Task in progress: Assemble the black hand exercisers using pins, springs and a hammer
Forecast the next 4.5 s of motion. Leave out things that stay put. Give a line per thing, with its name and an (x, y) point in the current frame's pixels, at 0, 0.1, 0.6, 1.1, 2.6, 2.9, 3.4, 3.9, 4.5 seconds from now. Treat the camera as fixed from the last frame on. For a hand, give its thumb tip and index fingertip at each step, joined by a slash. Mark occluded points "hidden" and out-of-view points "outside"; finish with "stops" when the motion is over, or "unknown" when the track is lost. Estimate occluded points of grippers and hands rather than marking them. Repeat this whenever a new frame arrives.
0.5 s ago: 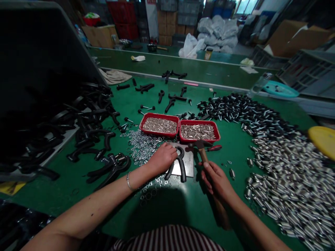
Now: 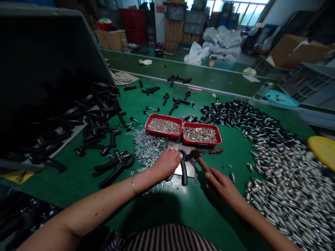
wooden-handled claw hammer: (206, 170) (207, 171) (195, 169) (203, 190) stops
red-handled screwdriver: (214, 152) (214, 152) (214, 152) (214, 152) (193, 149) (192, 149) (184, 145) (178, 164) (192, 148)
black hand exerciser: (181, 165) (180, 165) (179, 166) (182, 162) (182, 160) (181, 161) (180, 161) (178, 157) (181, 160)
left hand: (178, 161)/(178, 161) (179, 161)/(179, 159) (175, 172)/(172, 171) (176, 170)/(173, 170) stops
right hand: (206, 173)/(204, 175) (208, 173)/(205, 175) (197, 173)/(196, 175) (218, 172)/(218, 180) (190, 151)/(193, 149) (189, 152)/(192, 150) (181, 148)/(184, 147) (179, 163)/(173, 161) (189, 150)/(188, 149)

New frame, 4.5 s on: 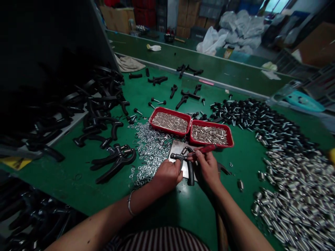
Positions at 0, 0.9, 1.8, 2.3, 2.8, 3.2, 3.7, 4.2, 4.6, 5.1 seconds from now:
wooden-handled claw hammer: (219, 216) (219, 216) (219, 216) (219, 216) (219, 216) (219, 216) (219, 216) (219, 216) (219, 216) (224, 209)
red-handled screwdriver: (202, 150) (192, 177) (201, 152) (190, 147) (189, 156) (225, 149) (233, 157) (240, 164) stops
black hand exerciser: (186, 160) (184, 158) (185, 160) (185, 164) (186, 172) (183, 160) stops
left hand: (181, 170)/(177, 167) (181, 170)/(179, 166) (181, 170)/(178, 167) (180, 172)/(178, 170) (181, 177)/(180, 174) (180, 173)/(174, 166) (163, 117)/(164, 117) (181, 146)/(180, 146) (183, 156)/(180, 156) (182, 156)/(180, 157)
right hand: (197, 152)/(196, 150) (188, 170)/(181, 167) (194, 154)/(192, 154) (183, 150)/(185, 153) (188, 158)/(190, 159) (221, 146)/(219, 152) (225, 157)/(223, 157) (218, 176)/(215, 175) (220, 188)/(216, 184) (216, 192)/(217, 183)

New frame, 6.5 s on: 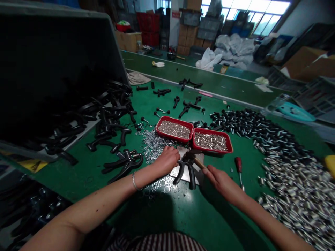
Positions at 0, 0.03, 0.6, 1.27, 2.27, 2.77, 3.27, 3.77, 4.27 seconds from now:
wooden-handled claw hammer: (203, 168) (204, 166) (219, 188) (227, 201) (224, 198) stops
black hand exerciser: (186, 169) (186, 169) (144, 163) (129, 163) stops
silver coil spring: hidden hidden hidden hidden (224, 169) (201, 168) (190, 171) (193, 172) (210, 156)
left hand: (179, 163)/(177, 160) (178, 163)/(176, 160) (140, 158)/(142, 153) (128, 137)/(123, 137) (154, 141)/(156, 143) (185, 160)/(181, 159) (188, 170)/(187, 169) (189, 172)/(190, 172) (135, 129)/(131, 132)
right hand: (204, 169)/(206, 177) (204, 167)/(206, 174) (217, 188)/(215, 181) (229, 203)/(223, 194) (224, 173)/(222, 167) (203, 169)/(201, 168) (193, 169)/(193, 172) (193, 166)/(193, 171) (210, 157)/(209, 156)

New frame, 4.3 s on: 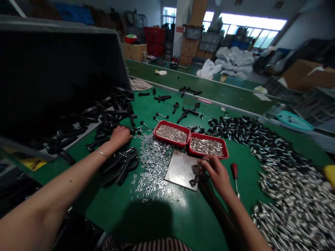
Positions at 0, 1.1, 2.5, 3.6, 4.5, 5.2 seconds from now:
black slotted exerciser handle: (129, 133) (185, 186) (176, 171) (179, 171) (174, 184) (177, 177)
silver coil spring: (205, 161) (190, 173) (172, 155) (173, 155) (173, 160) (174, 160)
black-knobbed adjusting screw: hidden hidden hidden hidden (188, 176) (180, 180)
left hand: (135, 133)/(131, 135) (189, 196)/(190, 182) (179, 158)/(179, 160) (181, 156)/(181, 162) (180, 162)/(180, 165) (181, 164)/(179, 168)
right hand: (205, 162)/(204, 161) (190, 174)/(189, 173) (180, 170)/(182, 167) (236, 138)/(234, 136) (187, 180)/(186, 174) (184, 175)/(179, 185)

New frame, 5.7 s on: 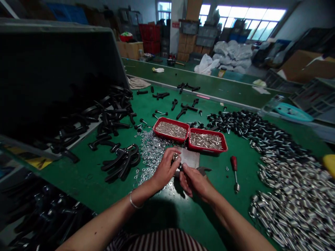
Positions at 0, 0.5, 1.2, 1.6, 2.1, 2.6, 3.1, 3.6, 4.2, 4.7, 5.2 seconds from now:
wooden-handled claw hammer: (205, 178) (205, 178) (212, 184) (223, 196) (222, 197) (222, 195) (216, 171) (218, 174) (219, 179) stops
black slotted exerciser handle: (177, 169) (179, 169) (183, 166) (182, 161) (182, 161) (183, 163) (183, 162) (182, 162) (183, 169) (187, 164) (187, 171)
black curved exerciser handle: (182, 112) (182, 112) (182, 112) (182, 112) (182, 112) (182, 112) (182, 112) (182, 112) (182, 112) (178, 126) (172, 151)
silver coil spring: (175, 158) (172, 153) (191, 159) (191, 160) (191, 160) (191, 160) (191, 160) (193, 159) (195, 158) (191, 159) (194, 159)
black-knobbed adjusting screw: (180, 171) (186, 167) (183, 170) (184, 169) (184, 169) (184, 169) (183, 168) (176, 165) hidden hidden hidden
left hand: (181, 159)/(182, 158) (175, 156)/(178, 156) (195, 162)/(193, 158) (197, 140)/(198, 142) (189, 150)/(190, 148) (187, 155)/(185, 156) (185, 173)/(187, 151) (188, 168)/(183, 152) (174, 116)/(173, 112) unknown
right hand: (183, 165)/(181, 178) (182, 169)/(184, 166) (211, 182)/(209, 178) (220, 200)/(218, 194) (218, 185)/(215, 185) (216, 181)/(214, 188) (212, 175)/(212, 179) (214, 169)/(212, 165) (195, 159)/(194, 159) (193, 157)/(190, 160) (195, 157)/(190, 162)

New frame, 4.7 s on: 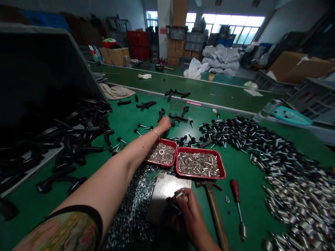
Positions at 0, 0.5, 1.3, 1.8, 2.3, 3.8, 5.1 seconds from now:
wooden-handled claw hammer: (215, 213) (215, 213) (215, 213) (215, 213) (215, 213) (215, 213) (192, 229)
black slotted exerciser handle: (174, 205) (173, 221) outside outside (163, 219) (164, 219) (171, 214)
black curved exerciser handle: (162, 150) (146, 200) (161, 225) (165, 237) (165, 199) (167, 199) (168, 198)
silver coil spring: (180, 194) (182, 199) (173, 208) (175, 232) (176, 203) (175, 203) hidden
right hand: (180, 197)/(178, 197) (181, 204)/(176, 206) (170, 222)/(173, 227) (164, 240)/(163, 242) (197, 168)/(197, 167) (182, 196)/(181, 197) (194, 240)/(185, 210)

